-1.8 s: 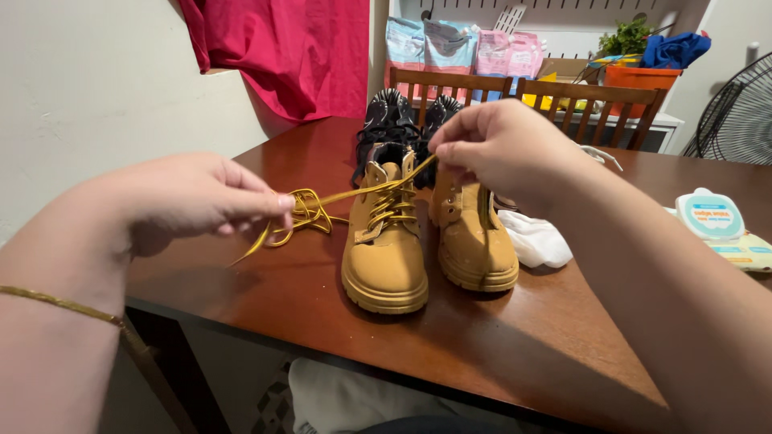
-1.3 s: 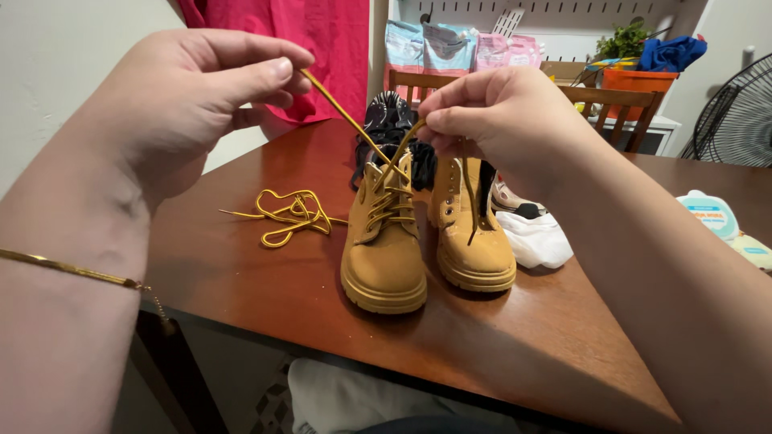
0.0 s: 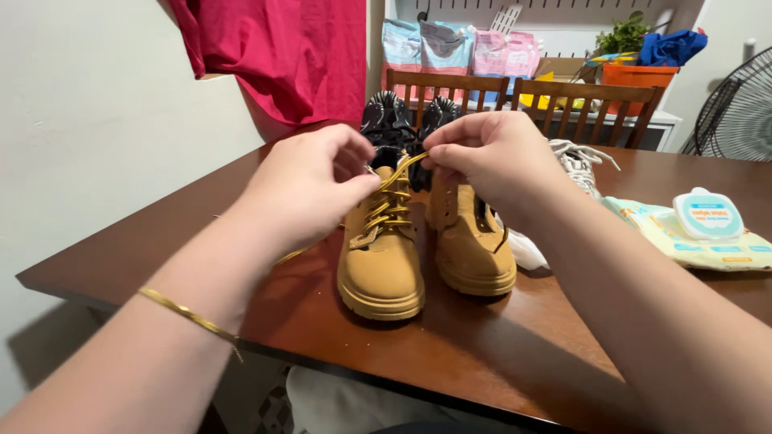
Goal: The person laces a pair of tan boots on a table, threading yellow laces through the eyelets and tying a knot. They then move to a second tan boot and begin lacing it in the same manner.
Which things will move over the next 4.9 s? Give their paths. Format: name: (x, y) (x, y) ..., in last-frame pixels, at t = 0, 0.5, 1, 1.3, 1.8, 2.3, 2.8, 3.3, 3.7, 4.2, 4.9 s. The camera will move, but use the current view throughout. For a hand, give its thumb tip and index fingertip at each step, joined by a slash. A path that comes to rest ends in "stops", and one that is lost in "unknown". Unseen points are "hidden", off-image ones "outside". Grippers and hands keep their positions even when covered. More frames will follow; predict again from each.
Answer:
yellow shoelace: (390, 197) (394, 197) (376, 194) (380, 196) (379, 209) (351, 209) (377, 207) (383, 209) (387, 210) (389, 213) (395, 205)
left hand: (378, 181)/(369, 163) (386, 185)/(390, 165) (347, 169)/(353, 166) (362, 152)/(374, 152) (371, 172)/(379, 186) (247, 72)/(262, 87) (226, 95)/(240, 111) (361, 159)/(360, 157) (370, 168)/(374, 163) (395, 167)/(392, 167) (368, 169)/(378, 176)
right hand: (436, 153)/(430, 151) (442, 169)/(433, 168) (504, 138)/(482, 136) (441, 156)/(430, 151) (395, 206)/(395, 192) (385, 227)/(382, 207) (414, 176)/(419, 181) (420, 165)/(432, 182) (399, 178)/(417, 175) (411, 173)/(408, 177) (485, 130)/(480, 134)

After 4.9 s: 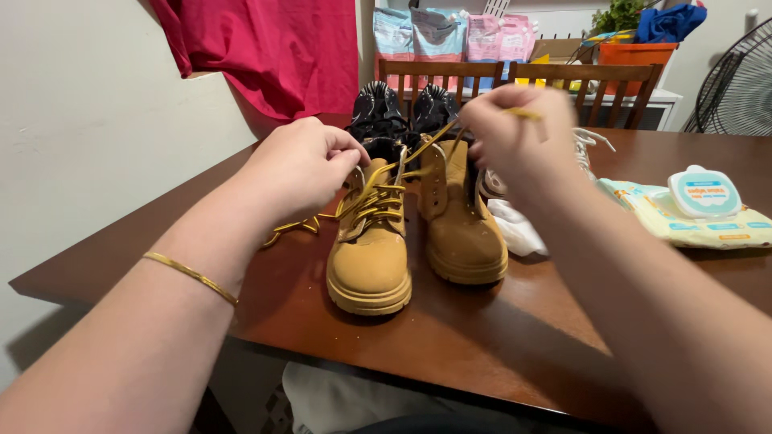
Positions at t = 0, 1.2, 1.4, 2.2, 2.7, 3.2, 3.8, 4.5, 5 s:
tan boot: (369, 236) (363, 234) (365, 234) (381, 261) (367, 238) stops
yellow shoelace: (380, 194) (380, 196) (384, 196) (411, 187) (398, 179) (369, 183) (365, 178) (373, 204) (366, 214)
left hand: (351, 158)/(362, 165) (353, 164)/(366, 157) (360, 164)/(371, 159) (404, 204)/(410, 178) (384, 145)/(380, 144) (261, 80)/(271, 96) (226, 95)/(240, 102) (354, 157)/(359, 161) (348, 140)/(365, 163)
right hand: (468, 113)/(464, 117) (453, 136)/(447, 164) (436, 191)/(435, 196) (420, 190)/(419, 205) (454, 183)/(450, 197) (424, 140)/(424, 147) (380, 162)/(375, 159) (366, 182)/(378, 146) (362, 171)/(360, 150)

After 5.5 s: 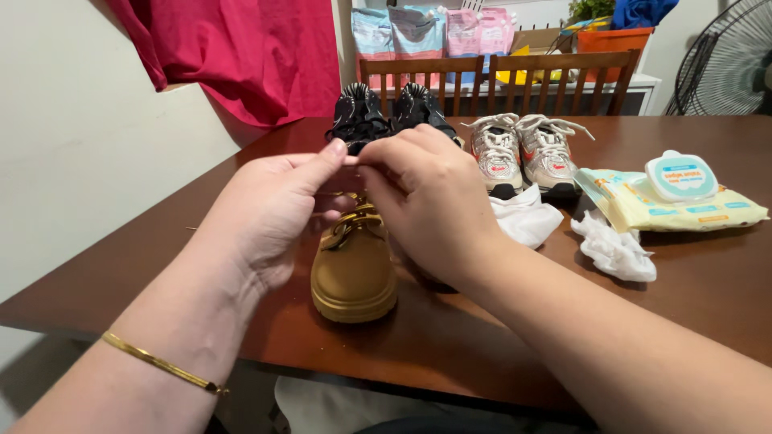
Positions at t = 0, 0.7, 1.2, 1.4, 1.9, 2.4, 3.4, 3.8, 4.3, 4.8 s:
tan boot: (353, 247) (355, 249) (357, 253) (361, 256) (357, 260) (356, 259) (359, 252) (372, 239) (375, 238) (369, 235)
left hand: (334, 145)/(353, 167) (341, 182)/(330, 164) (332, 176)/(332, 159) (335, 180)/(334, 168) (332, 183)/(334, 177) (333, 182)/(332, 191) (262, 170)/(239, 156) (413, 268)/(312, 162) (403, 255)/(320, 180) (400, 253)/(320, 182)
right hand: (367, 173)/(368, 162) (364, 184)/(365, 168) (363, 179)/(367, 165) (373, 178)/(375, 166) (357, 191)/(354, 184) (359, 185)/(356, 177) (370, 150)/(362, 151) (367, 174)/(367, 173) (370, 166)/(378, 169) (366, 174)/(360, 168)

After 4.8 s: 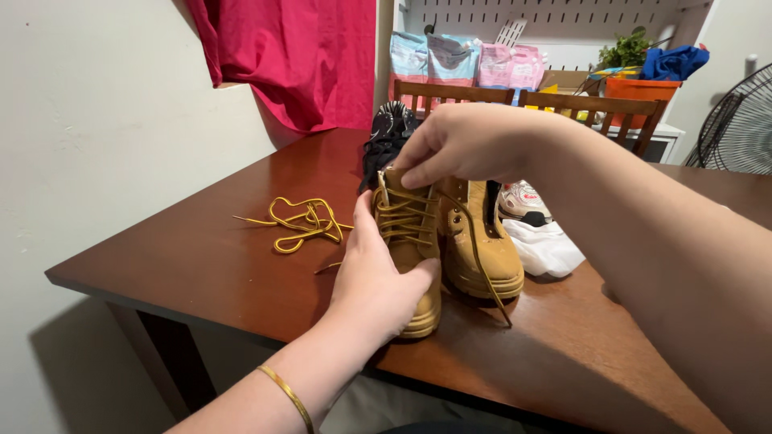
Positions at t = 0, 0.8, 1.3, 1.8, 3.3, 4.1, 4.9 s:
left hand: (434, 264)/(362, 188) (446, 265)/(358, 192) (391, 206)/(377, 197) (384, 184)/(403, 171) (429, 247)/(361, 150) (387, 215)/(380, 203) (396, 200)/(404, 213)
right hand: (409, 184)/(401, 178) (398, 183)/(392, 195) (435, 153)/(405, 155) (397, 174)/(410, 179) (381, 183)/(391, 205) (419, 143)/(400, 159) (432, 192)/(427, 204)

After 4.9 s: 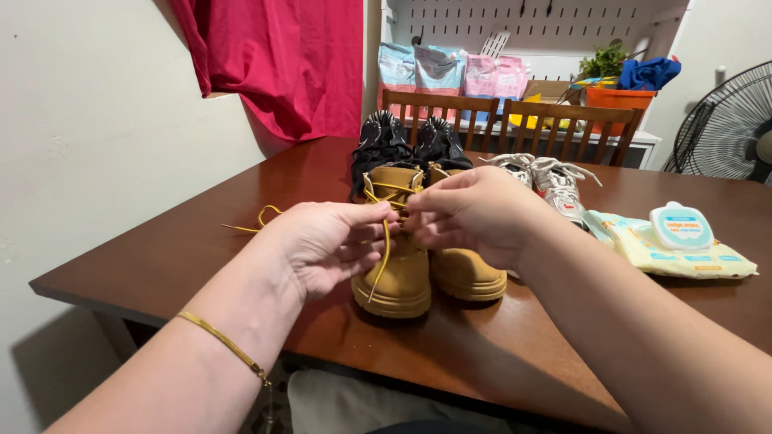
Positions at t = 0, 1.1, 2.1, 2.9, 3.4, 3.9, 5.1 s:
left hand: (384, 206)/(392, 219) (373, 197)/(386, 188) (398, 206)/(390, 182) (363, 167)/(355, 175) (309, 172)/(308, 203) (298, 140)/(299, 160) (399, 174)/(394, 172)
right hand: (419, 199)/(414, 210) (413, 191)/(403, 199) (407, 168)/(406, 181) (407, 170)/(405, 180) (428, 180)/(428, 186) (429, 193)/(431, 196) (426, 178)/(415, 175)

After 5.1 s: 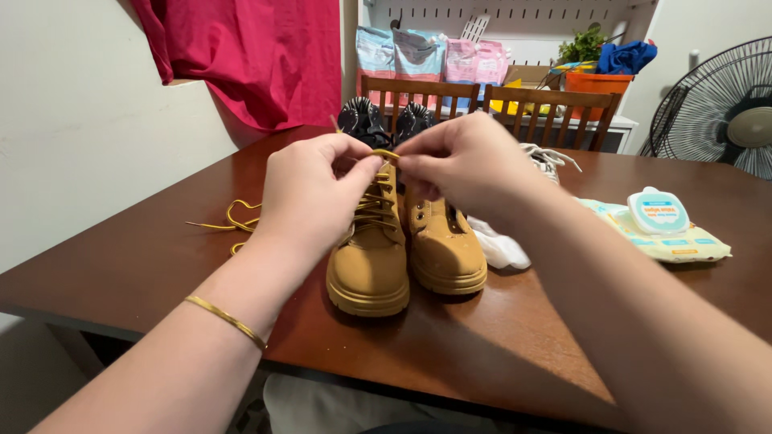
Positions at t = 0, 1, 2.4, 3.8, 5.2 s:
yellow shoelace: (378, 190) (358, 190) (360, 197) (359, 198) (365, 189)
left hand: (376, 161)/(371, 159) (342, 204)/(330, 193) (401, 113)/(399, 137) (370, 155)/(366, 142) (360, 177)/(349, 171)
right hand: (405, 165)/(394, 162) (363, 165)/(356, 158) (372, 166)/(360, 159) (371, 167)/(369, 166) (378, 174)/(378, 170)

